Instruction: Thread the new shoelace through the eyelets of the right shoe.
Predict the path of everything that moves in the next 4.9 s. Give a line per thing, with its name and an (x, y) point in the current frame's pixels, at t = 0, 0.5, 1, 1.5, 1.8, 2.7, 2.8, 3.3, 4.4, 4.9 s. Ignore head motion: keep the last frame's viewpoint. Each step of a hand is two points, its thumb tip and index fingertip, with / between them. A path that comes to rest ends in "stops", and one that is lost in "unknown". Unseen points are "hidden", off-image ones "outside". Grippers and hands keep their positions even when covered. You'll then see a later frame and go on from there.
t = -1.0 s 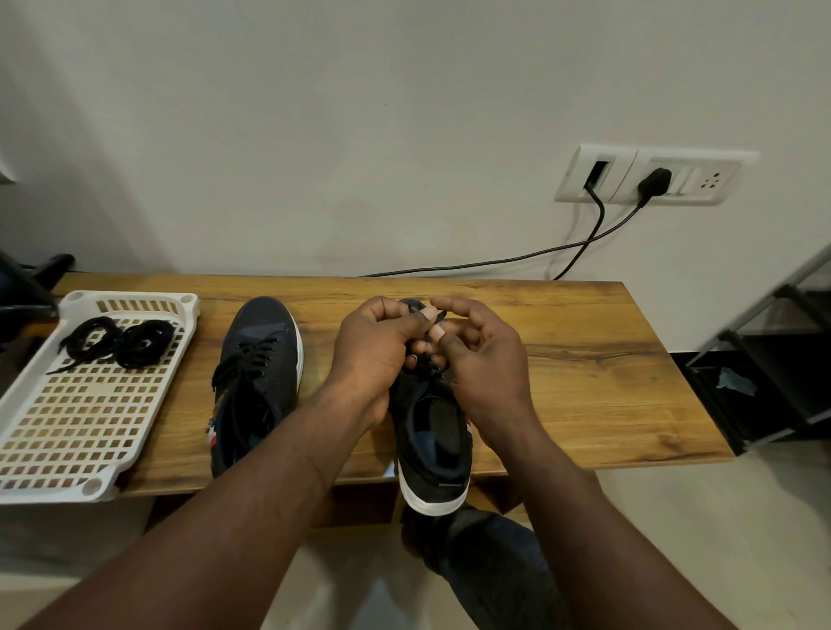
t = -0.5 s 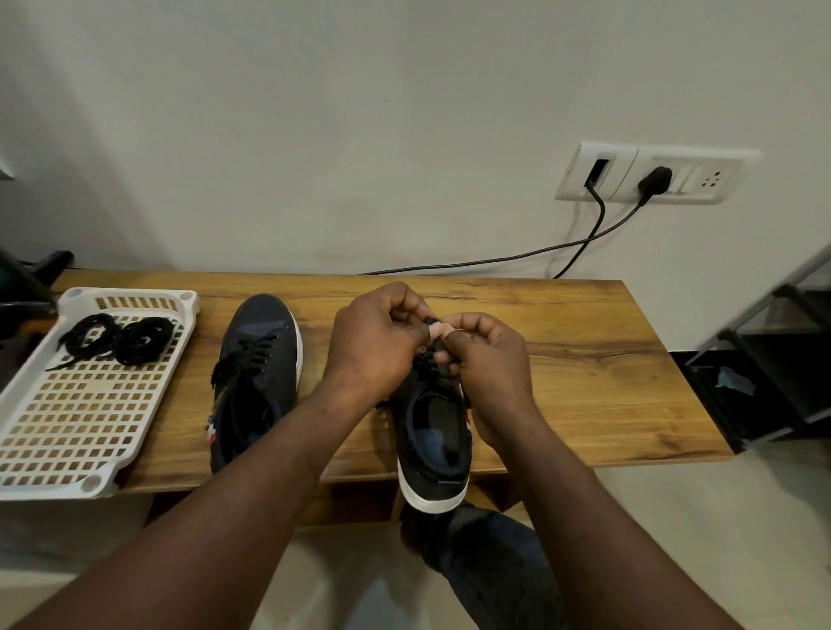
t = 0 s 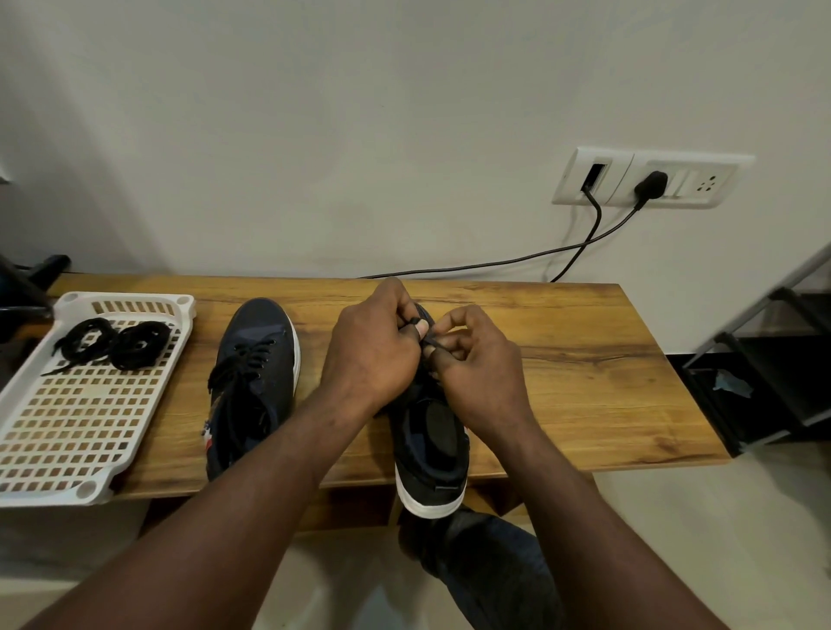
dark gray sneaker with white sole: (428, 416) (428, 416) (428, 416) (428, 416) (428, 416) (431, 402) (431, 402) (433, 406) (422, 400) (414, 402)
black shoelace: (426, 347) (417, 354) (418, 354) (423, 361) (424, 368) (430, 366) (430, 366) (427, 367) (430, 372) (424, 379)
left hand: (419, 320)/(414, 319) (405, 328)/(397, 322) (418, 315)/(406, 312) (373, 334)/(371, 331) (364, 335)/(364, 331) (404, 362)/(413, 354) (402, 362)/(407, 358) (404, 369)/(405, 355) (426, 402)/(438, 395) (413, 408)/(429, 408)
right hand: (433, 344)/(433, 329) (420, 361)/(423, 337) (436, 336)/(432, 328) (506, 361)/(501, 353) (524, 379)/(517, 368) (452, 377)/(452, 357) (452, 379)/(450, 367) (456, 369)/(461, 376) (447, 435)/(445, 423) (428, 475)/(427, 431)

